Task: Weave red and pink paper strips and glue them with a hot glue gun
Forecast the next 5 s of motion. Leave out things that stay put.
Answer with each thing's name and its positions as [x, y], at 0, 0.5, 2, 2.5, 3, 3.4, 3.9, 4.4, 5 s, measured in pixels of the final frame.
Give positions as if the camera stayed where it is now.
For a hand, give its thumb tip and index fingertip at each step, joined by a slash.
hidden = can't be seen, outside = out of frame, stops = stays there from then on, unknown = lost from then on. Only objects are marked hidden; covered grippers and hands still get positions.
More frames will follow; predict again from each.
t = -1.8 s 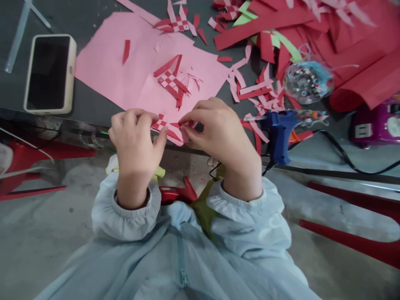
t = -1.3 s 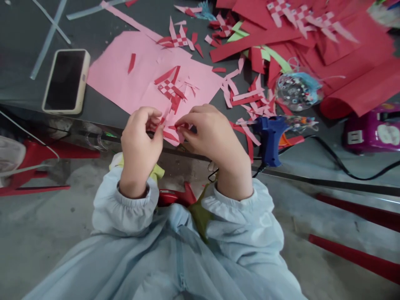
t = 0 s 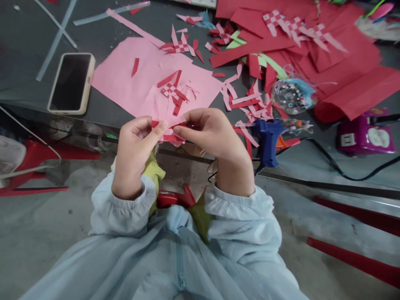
red and pink woven paper fish: [164, 126] [148, 120] [168, 126] [164, 126] [152, 121] [167, 125] [158, 121] [150, 118] [138, 113]
left hand: [171, 121]/[161, 135] [155, 112]/[152, 125] [176, 125]/[161, 141] [173, 123]/[157, 141] [162, 113]/[155, 128] [175, 122]/[161, 137] [169, 117]/[158, 132] [156, 111]/[150, 128] [145, 103]/[137, 123]
right hand: [170, 130]/[179, 135] [189, 119]/[193, 124] [168, 134]/[183, 135] [191, 121]/[195, 126] [194, 136]/[197, 139] [177, 134]/[181, 131] [193, 132]/[197, 137] unknown

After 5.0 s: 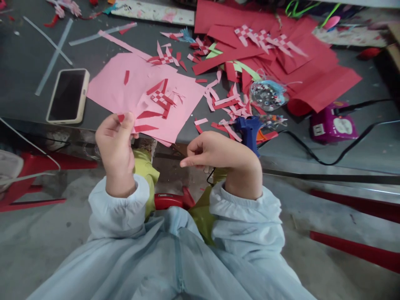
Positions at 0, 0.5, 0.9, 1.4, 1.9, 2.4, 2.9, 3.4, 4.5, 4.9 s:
red and pink woven paper fish: [130, 118] [154, 126] [166, 131] [166, 133] [161, 128] [161, 123] [166, 127] [167, 125] [166, 129] [163, 128]
left hand: [135, 109]/[130, 127] [161, 123]/[151, 136] [177, 132]/[152, 148] [176, 133]/[154, 147] [157, 117]/[159, 120] [158, 124]/[154, 130] [165, 124]/[159, 135] [150, 117]/[157, 133] [162, 126]/[160, 131] [159, 127]/[156, 131]
right hand: [180, 164]/[195, 169] [179, 136]/[183, 137] [166, 133]/[173, 137] [167, 134]/[174, 138] [176, 128]/[176, 129] [193, 112]/[188, 104] [172, 124]/[187, 136] [171, 127]/[190, 137] [167, 127]/[188, 137] [167, 128]/[179, 135]

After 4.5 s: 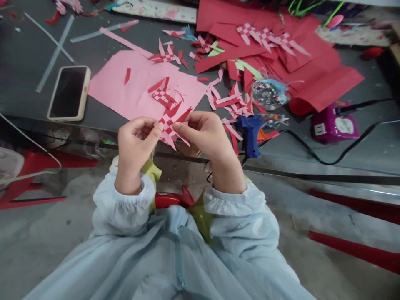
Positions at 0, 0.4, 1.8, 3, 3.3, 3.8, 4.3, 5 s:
red and pink woven paper fish: [168, 127] [164, 126] [152, 119] [164, 123] stops
red and pink woven paper fish: [159, 94] [159, 94] [159, 94] [159, 94] [159, 94] [160, 87] [158, 91] [205, 112]
left hand: [163, 124]/[161, 129] [160, 125]/[157, 129] [149, 118]/[144, 118] [145, 122]/[149, 115] [143, 121]/[149, 115] [156, 98]/[157, 93] [154, 95]/[156, 93] [206, 111]/[197, 112]
right hand: [169, 125]/[189, 136] [169, 126]/[180, 133] [220, 96]/[219, 119] [267, 91]/[256, 115] [263, 94]/[249, 116] [245, 92]/[236, 113] [243, 98]/[234, 117] [214, 105]/[213, 119]

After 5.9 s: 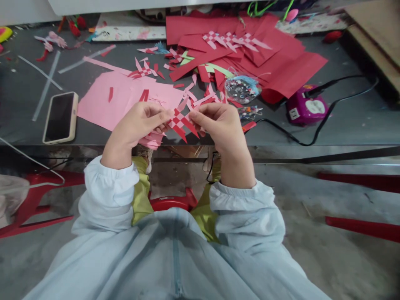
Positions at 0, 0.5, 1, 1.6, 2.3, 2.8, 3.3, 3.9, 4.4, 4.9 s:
red and pink woven paper fish: [144, 133] [144, 133] [144, 133] [143, 130] [125, 125] [133, 128] [148, 121] [163, 120] [158, 120] [143, 128]
red and pink woven paper fish: [177, 119] [178, 115] [174, 123] [167, 122] [165, 117] stops
blue hot glue gun: [227, 124] [227, 124] [227, 124] [227, 124] [227, 124] [227, 124] [227, 124] [231, 121] [236, 121] [271, 93]
left hand: [176, 114]/[169, 125] [169, 119]/[165, 118] [132, 133]/[131, 127] [150, 140]/[142, 125] [131, 131]/[128, 122] [139, 133]/[135, 122] [150, 125]/[141, 116] [161, 119]/[149, 112] [156, 121]/[144, 112] [142, 129]/[135, 120]
right hand: [187, 114]/[191, 120] [189, 110]/[195, 120] [183, 115]/[189, 123] [178, 117]/[180, 122] [177, 116]/[178, 120] unknown

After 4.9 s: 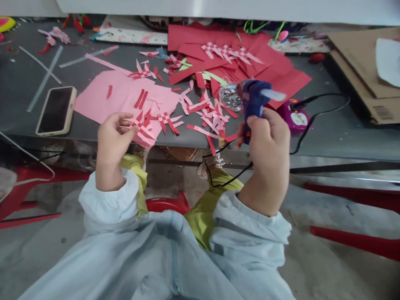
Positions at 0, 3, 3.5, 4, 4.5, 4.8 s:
red and pink woven paper fish: [138, 126] [138, 135] stops
blue hot glue gun: [254, 102] hidden [174, 125] [213, 113] [201, 124] [201, 125]
left hand: [138, 127]/[132, 118] [142, 151]/[146, 139] [143, 151]/[146, 138] [143, 149]/[147, 139] stops

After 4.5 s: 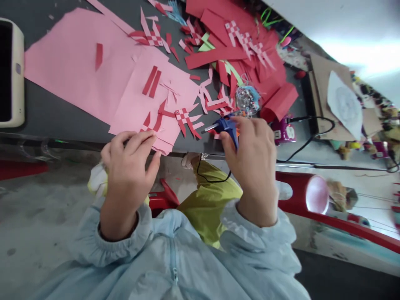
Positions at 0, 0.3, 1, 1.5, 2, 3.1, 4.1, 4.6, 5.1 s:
red and pink woven paper fish: [182, 116] [181, 116] [169, 128] [166, 129] [165, 132] [164, 127] [166, 124] stops
left hand: [156, 152]/[160, 139] [157, 152]/[159, 140] [157, 155]/[165, 141] [164, 156]/[168, 138] stops
right hand: [222, 135]/[233, 120] [192, 115]/[186, 111] [173, 120]/[173, 120] [171, 120]/[168, 123] [166, 126]/[168, 126] [180, 131]/[173, 132] [175, 137]/[163, 131] stops

